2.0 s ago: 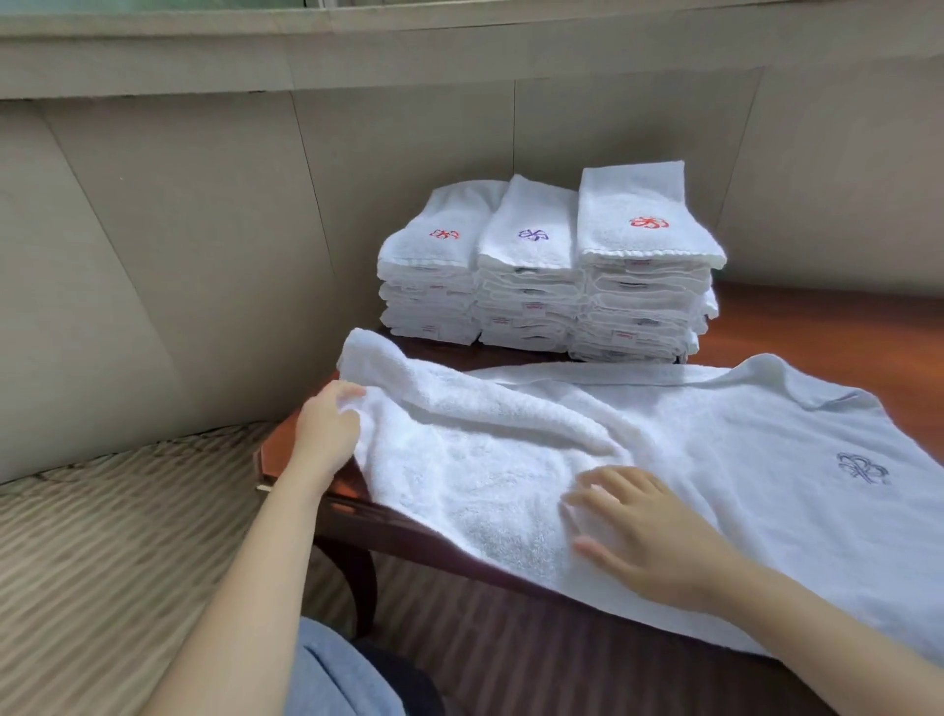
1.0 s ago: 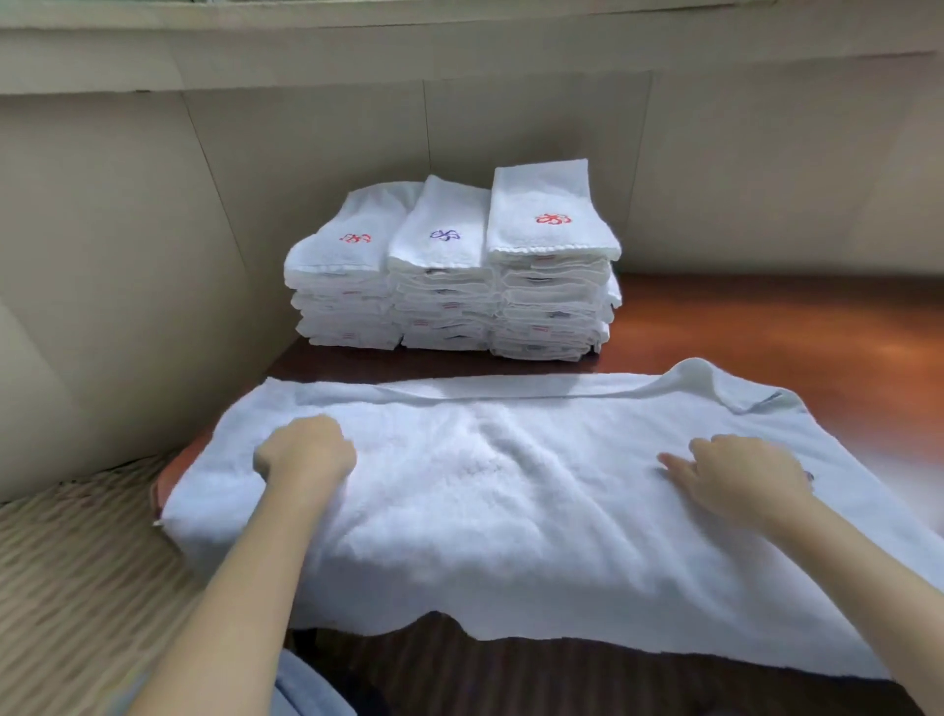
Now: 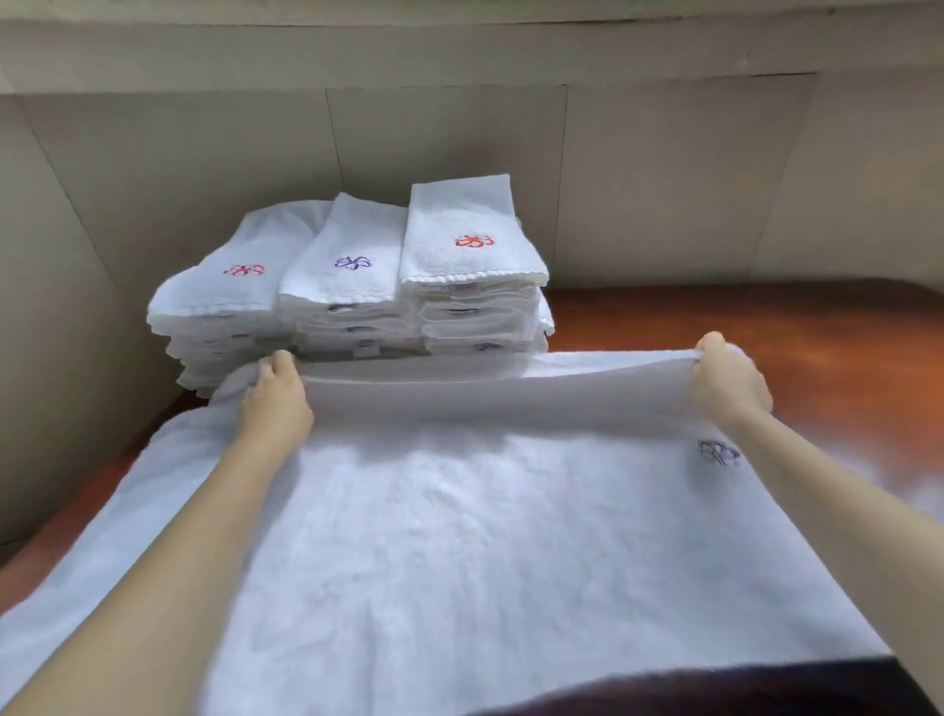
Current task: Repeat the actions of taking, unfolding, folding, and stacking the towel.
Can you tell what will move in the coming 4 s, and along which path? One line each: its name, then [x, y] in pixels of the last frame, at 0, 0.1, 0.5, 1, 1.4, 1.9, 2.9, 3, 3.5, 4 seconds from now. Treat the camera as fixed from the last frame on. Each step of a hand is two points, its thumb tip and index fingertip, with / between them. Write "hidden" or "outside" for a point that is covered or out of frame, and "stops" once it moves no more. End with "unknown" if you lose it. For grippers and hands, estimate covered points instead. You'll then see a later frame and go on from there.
white towel with purple flower embroidery: [465, 509] [469, 517] [477, 523] [484, 532] [472, 530] [476, 531] [470, 543] [470, 544] [476, 539] [492, 526]
left hand: [279, 393]/[280, 365] [279, 407]/[284, 377] [247, 425]/[244, 418] [200, 501]/[196, 503] [257, 470]/[275, 463] [299, 458]/[317, 445] [214, 508]/[237, 508] [170, 515]/[194, 501] [119, 533]/[112, 507] [103, 519]/[85, 507]
right hand: [717, 373]/[705, 364] [721, 408]/[712, 398] [746, 418]/[724, 403] [738, 461]/[737, 448] [708, 464]/[677, 438] [702, 432]/[693, 435] [776, 468]/[740, 473] [792, 472]/[758, 478] [738, 469]/[721, 459] [371, 498]/[367, 491]

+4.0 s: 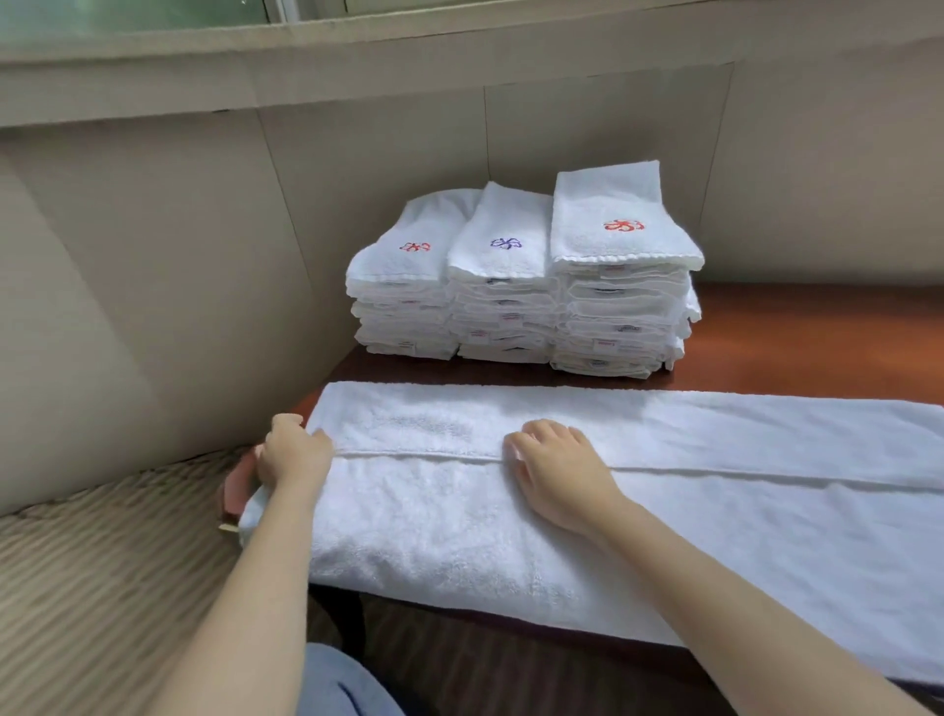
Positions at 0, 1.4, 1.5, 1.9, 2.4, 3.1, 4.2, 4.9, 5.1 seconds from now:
white towel with purple flower embroidery: [619, 495] [580, 497] [577, 491] [584, 493] [589, 487] [597, 484] [598, 473] [576, 487] [592, 489]
left hand: [309, 432]/[296, 422] [452, 414]/[447, 404] [514, 432]/[512, 416] [674, 451]/[668, 434] [670, 444]/[727, 405] [702, 425]/[690, 434] [634, 424]/[617, 386] [684, 486]/[678, 470] [677, 633]/[667, 590]
right hand: [514, 447]/[507, 443] [617, 429]/[604, 434] [669, 433]/[652, 435] [925, 494]/[875, 456] outside/[934, 446] [931, 473]/[905, 460] [833, 417]/[834, 400] [842, 449]/[829, 461] [727, 514]/[719, 515]

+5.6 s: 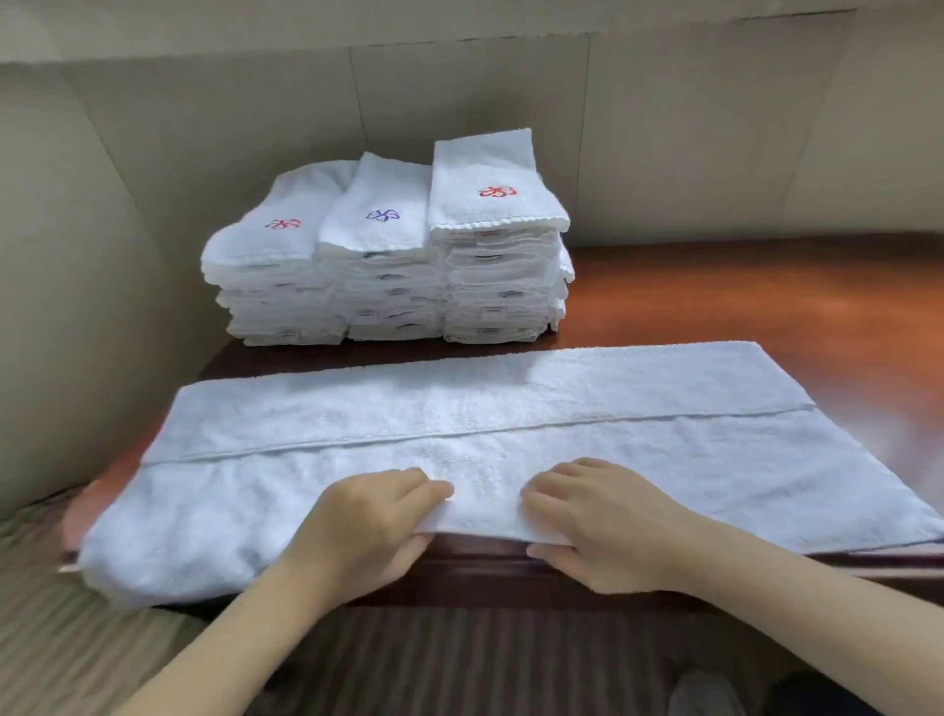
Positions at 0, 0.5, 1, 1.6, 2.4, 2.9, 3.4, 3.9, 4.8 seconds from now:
white towel with purple flower embroidery: [487, 443] [486, 406] [483, 394] [487, 394] [462, 403] [470, 402] [478, 403] [456, 406] [498, 404]
left hand: [420, 519]/[436, 507] [247, 398]/[248, 384] [165, 425]/[171, 429] [141, 432]/[139, 413] [393, 378]/[391, 372] [474, 362]/[476, 374] [468, 357]/[468, 350] [416, 370]/[418, 375] [318, 375]/[342, 372]
right hand: [525, 544]/[530, 518] [565, 362]/[556, 368] [543, 347]/[545, 349] [521, 355]/[525, 357] [717, 374]/[709, 352] [797, 366]/[779, 359] [775, 347]/[793, 334] [812, 361]/[822, 372] [613, 398]/[599, 374]

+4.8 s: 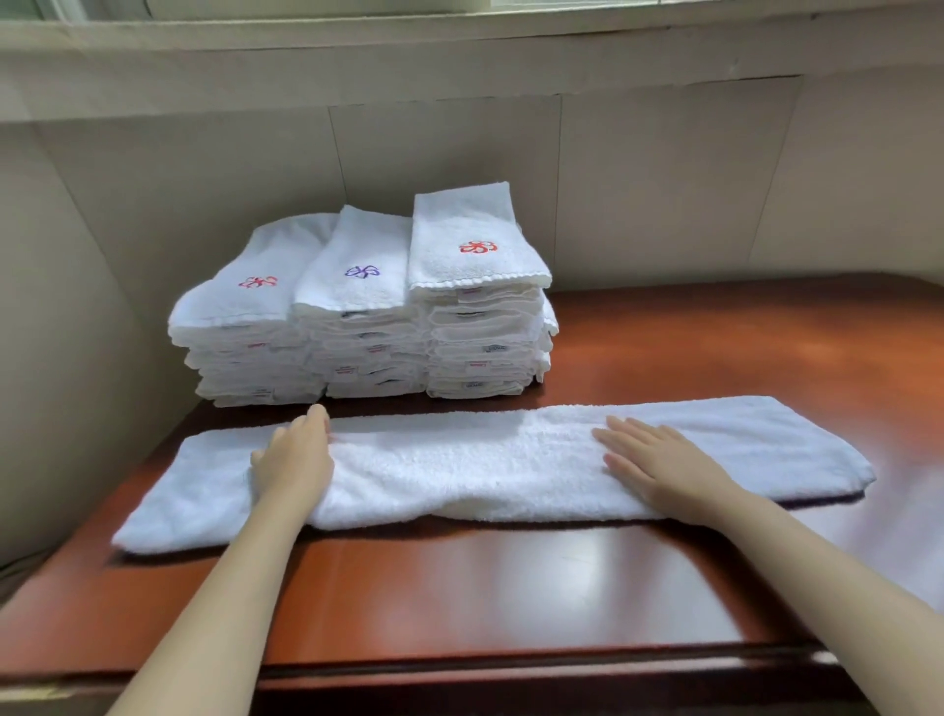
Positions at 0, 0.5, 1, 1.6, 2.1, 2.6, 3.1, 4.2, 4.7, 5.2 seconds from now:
white towel with purple flower embroidery: [487, 465] [494, 460] [483, 459] [484, 457] [467, 461] stops
left hand: [294, 442]/[319, 437] [264, 449]/[285, 445] [258, 430]/[266, 425] [191, 451]/[175, 457] [163, 492]/[148, 502] [133, 454]/[49, 459] [330, 460]/[321, 434] [300, 434]/[282, 440] [488, 431]/[482, 408] [486, 428]/[480, 406]
right hand: [606, 456]/[590, 429] [581, 430]/[571, 407] [517, 411]/[502, 408] [531, 420]/[505, 410] [434, 416]/[427, 418] [475, 515]/[476, 494] [401, 473]/[393, 438] [610, 422]/[611, 408] [711, 416]/[689, 407] [783, 418]/[769, 395]

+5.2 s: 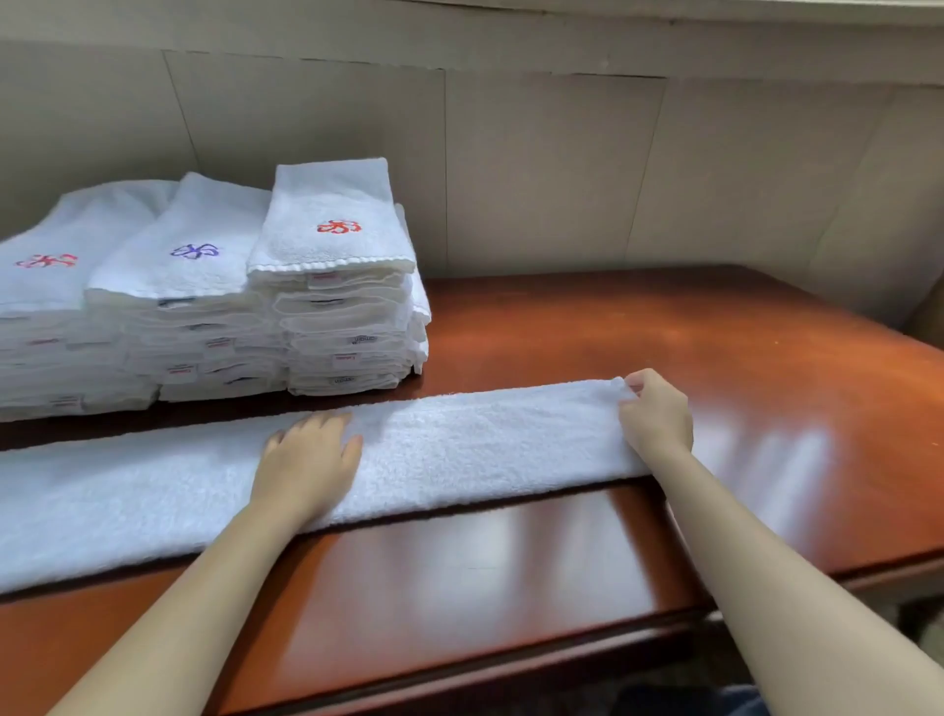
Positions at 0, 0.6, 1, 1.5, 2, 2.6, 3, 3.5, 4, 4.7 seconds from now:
white towel with purple flower embroidery: [310, 472] [312, 469] [332, 468] [332, 468] [306, 476] [313, 471] [347, 463] [421, 442] [463, 426] [434, 449]
left hand: [349, 428]/[346, 405] [316, 410]/[322, 414] [332, 438]/[337, 435] outside outside outside [246, 426]/[245, 342] [332, 456]/[332, 436] [207, 443]/[213, 457] [306, 420]/[266, 415]
right hand: [639, 401]/[628, 380] [628, 404]/[616, 380] [425, 438]/[431, 417] [271, 468]/[273, 428] [250, 484]/[251, 443] [274, 441]/[268, 416] [362, 314]/[313, 345] [402, 435]/[409, 427] [544, 374]/[548, 381] [560, 416]/[570, 428]

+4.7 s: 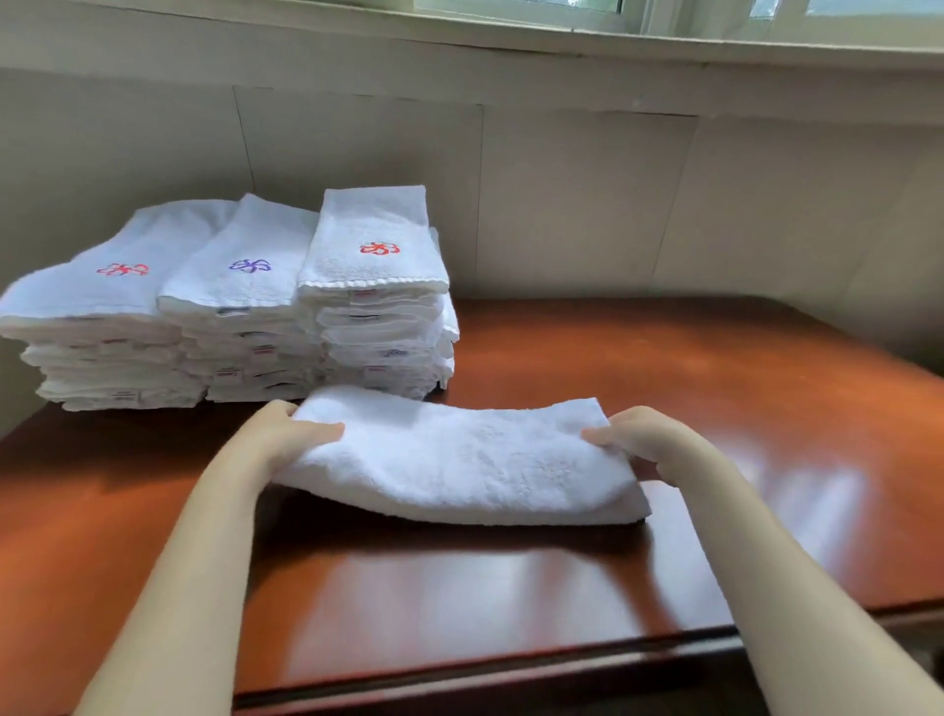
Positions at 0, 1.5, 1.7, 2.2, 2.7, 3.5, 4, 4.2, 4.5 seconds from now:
white towel with purple flower embroidery: [457, 461] [448, 465] [450, 468] [450, 468] [464, 471] [439, 487] [470, 521] [466, 524] [464, 528]
left hand: [341, 425]/[304, 419] [291, 447]/[296, 448] [299, 426]/[274, 397] [334, 442]/[302, 412] [308, 436]/[306, 436] [377, 464]/[392, 443] [380, 540]/[370, 506] [372, 519]/[337, 526] [362, 541]/[357, 554]
right hand: [580, 437]/[590, 450] [618, 433]/[618, 427] [544, 399]/[541, 378] [528, 437]/[554, 419] [351, 517]/[370, 436] [559, 349]/[551, 373] [585, 443]/[624, 432] [542, 445]/[565, 421] [555, 465]/[571, 420]

